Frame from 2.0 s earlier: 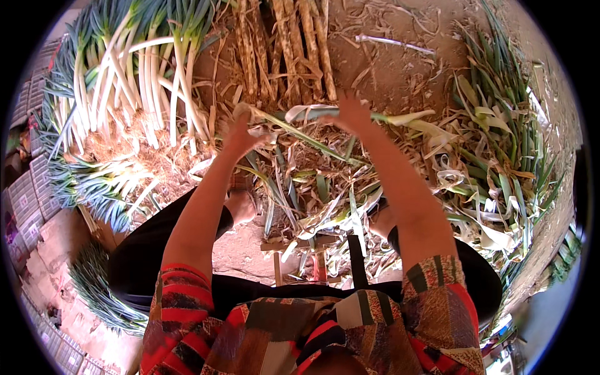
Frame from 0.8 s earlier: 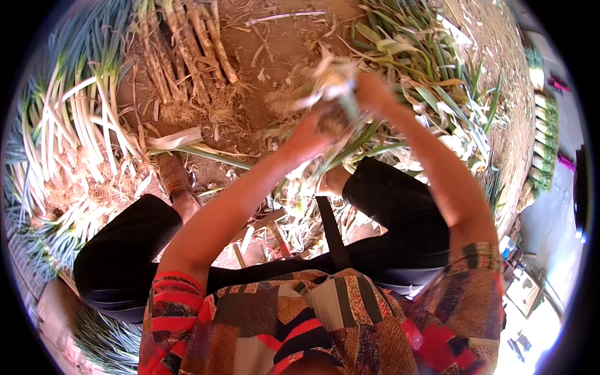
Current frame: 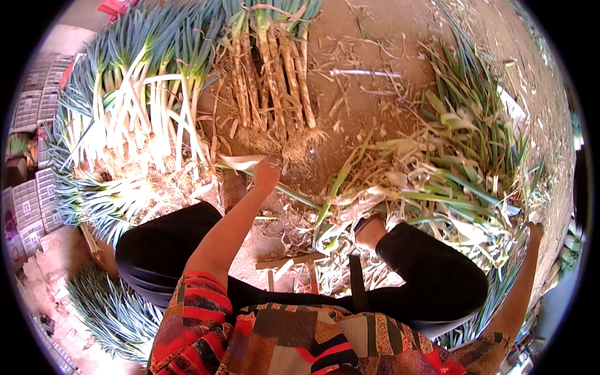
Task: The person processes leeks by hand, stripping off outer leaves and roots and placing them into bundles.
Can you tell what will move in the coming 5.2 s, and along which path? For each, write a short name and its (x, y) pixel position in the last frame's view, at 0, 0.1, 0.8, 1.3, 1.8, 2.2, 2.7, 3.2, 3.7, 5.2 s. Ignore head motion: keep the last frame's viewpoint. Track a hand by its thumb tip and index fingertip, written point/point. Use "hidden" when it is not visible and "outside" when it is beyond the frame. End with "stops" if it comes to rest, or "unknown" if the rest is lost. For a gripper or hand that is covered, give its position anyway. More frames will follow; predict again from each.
bundle of unpeeled leeks: (269, 58) (269, 58) (239, 58) (260, 93) (206, 360) stops
thick long leek: hidden hidden hidden hidden (281, 125) (317, 168) (227, 211) (223, 246) (238, 212) (222, 227)
left hand: (260, 169)/(256, 164) (246, 157)/(238, 150) (253, 108)/(225, 113) (281, 170)/(265, 167) (320, 218)/(300, 204) (211, 176)/(211, 164) (140, 126)/(158, 108) (103, 170)/(158, 126) (77, 182)/(142, 112) (45, 211)/(109, 146)
right hand: (513, 195)/(517, 192) (517, 166)/(523, 157) (275, 108)/(294, 103) (321, 147)/(332, 135) (291, 152)/(297, 143) (333, 234)/(346, 187) (296, 263)/(300, 230) (260, 160)/(261, 150) (269, 222)/(261, 197) (258, 210)/(253, 209)

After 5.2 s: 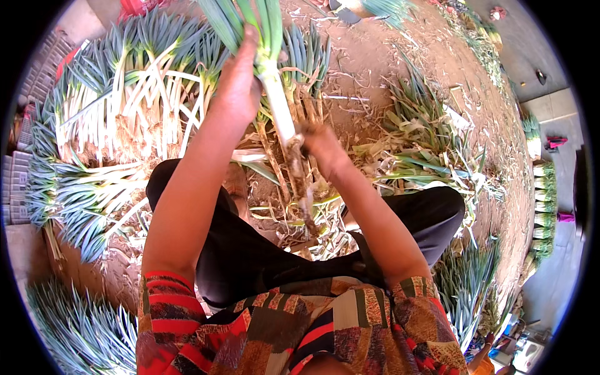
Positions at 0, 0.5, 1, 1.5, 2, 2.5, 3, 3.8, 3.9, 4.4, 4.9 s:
thick long leek: (282, 117) (268, 119) (274, 120) (278, 122) (278, 125) (263, 114) (252, 104) (259, 107) (266, 105) (268, 119) (267, 128)
left hand: (249, 25)/(270, 39) (223, 26)/(250, 35) (252, 33)/(275, 40) (266, 43)/(284, 48) (274, 45)/(285, 50) (234, 32)/(247, 35) (207, 26)/(221, 33) (204, 35)/(246, 33) (206, 31)/(244, 31) (252, 31)/(251, 39) (252, 40)/(269, 56)
right hand: (293, 139)/(288, 141) (284, 122)/(286, 114) (293, 105)/(279, 102) (285, 111)/(274, 100) (282, 109)/(289, 109) (279, 187)/(289, 181) (268, 130)/(264, 124) (275, 131)/(266, 129) (286, 118)/(270, 129) (273, 67)/(266, 82) (285, 85)/(273, 88)

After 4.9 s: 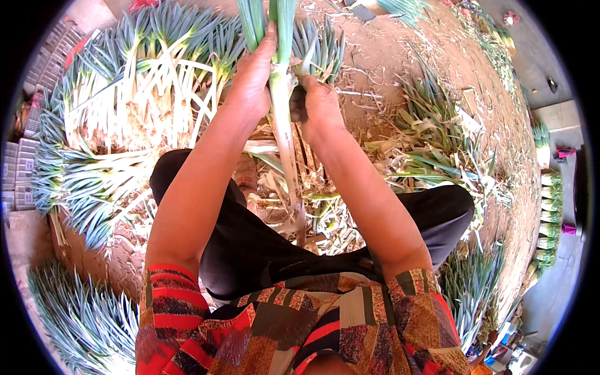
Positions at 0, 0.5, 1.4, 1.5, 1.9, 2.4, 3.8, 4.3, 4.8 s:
thick long leek: (282, 117) (277, 111) (267, 86) (270, 82) (276, 72) (306, 84) (311, 76) (224, 61) (264, 66)
left hand: (271, 29)/(287, 47) (260, 24)/(281, 42) (225, 14)/(243, 26) (207, 19)/(225, 27) (163, 40)/(175, 41) (178, 43)/(190, 46) (185, 59)/(194, 62) (124, 74)/(135, 73) (174, 45)/(181, 57)
right hand: (302, 76)/(290, 78) (303, 129)/(308, 127) (336, 171)/(330, 168) (357, 162)/(351, 157) (440, 156)/(436, 150) (461, 168)/(459, 164) (458, 118)/(463, 121) (480, 188)/(478, 188) (412, 115)/(422, 100)

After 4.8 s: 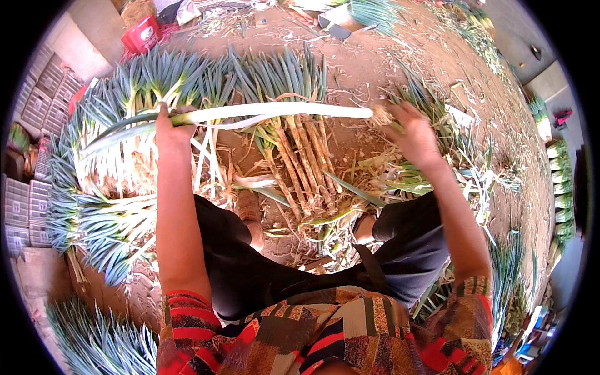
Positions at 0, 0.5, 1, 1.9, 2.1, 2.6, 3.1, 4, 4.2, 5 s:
thick long leek: (244, 110) (232, 119) (241, 117) (243, 112) (228, 119) (210, 125) (197, 161) (199, 168) (194, 162) (185, 164)
left hand: (162, 103)/(170, 112) (157, 96)/(169, 103) (166, 101)/(180, 106) (151, 104)/(171, 106) (130, 117)/(142, 121) (115, 109)/(134, 117) (109, 109)/(125, 115) (104, 114)/(119, 122) (98, 119)/(113, 127) (103, 117)/(118, 126)
right hand: (385, 128)/(392, 111) (299, 155)/(299, 153) (270, 137)/(261, 134) (344, 124)/(339, 129) (416, 122)/(413, 127) (332, 147)/(339, 119) (301, 221)/(299, 222) (291, 204)/(286, 213) (297, 191)/(292, 193) (301, 186)/(298, 187)

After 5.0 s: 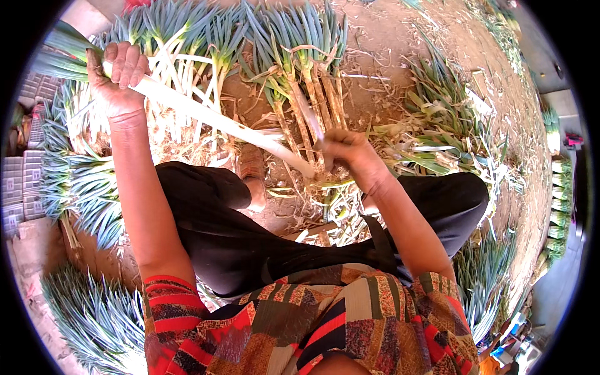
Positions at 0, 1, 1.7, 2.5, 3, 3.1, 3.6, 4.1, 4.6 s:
thick long leek: (187, 107) (202, 114) (192, 99) (215, 118) (224, 111) (227, 108) (233, 115) (207, 105) (121, 28)
curved leek with splayed leaves: hidden (284, 127) (285, 129) (311, 92) (271, 109) (269, 104) (312, 104) (388, 119) (381, 128)
left hand: (90, 54)/(108, 63) (157, 35)/(163, 51) (163, 34)/(171, 52) (201, 42)/(215, 60) (206, 42)/(209, 51) (214, 42)/(216, 51) (220, 38)/(236, 53) (179, 42)/(188, 51) (166, 9)/(157, 20)
right hand: (324, 144)/(319, 145) (273, 206)/(278, 198) (286, 138)/(290, 141) (356, 145)/(331, 136) (294, 148)/(296, 140) (280, 126)/(283, 121) (303, 61)/(283, 74) (395, 83)/(379, 91) (383, 107)/(371, 112)

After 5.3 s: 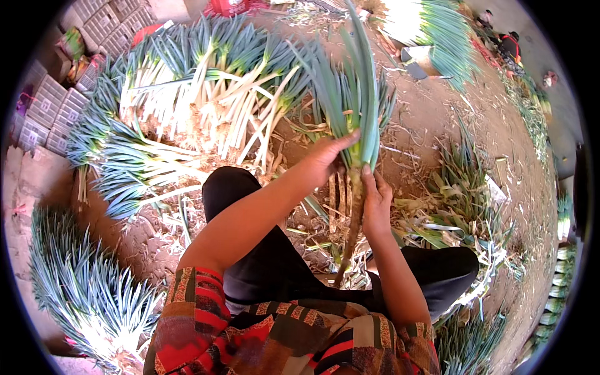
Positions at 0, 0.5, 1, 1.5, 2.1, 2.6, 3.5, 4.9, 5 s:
curved leek with splayed leaves: (356, 187) (344, 139) (358, 161) (363, 177) (392, 159) (389, 164) (387, 139) (329, 103) (333, 106)
left hand: (358, 134)/(356, 144) (294, 83)/(298, 88) (332, 100)/(341, 101) (373, 119)/(368, 126) (362, 87)/(366, 91) (380, 105)/(376, 117) (329, 68)/(325, 73) (249, 59)/(254, 62) (255, 62)/(260, 66)
right hand: (368, 168)/(357, 165) (406, 176)/(415, 172) (371, 163)/(350, 171) (378, 147)/(366, 146) (434, 203)/(441, 201) (399, 159)/(382, 162) (439, 194)/(426, 204) (455, 189)/(470, 175) (419, 185)/(426, 165)

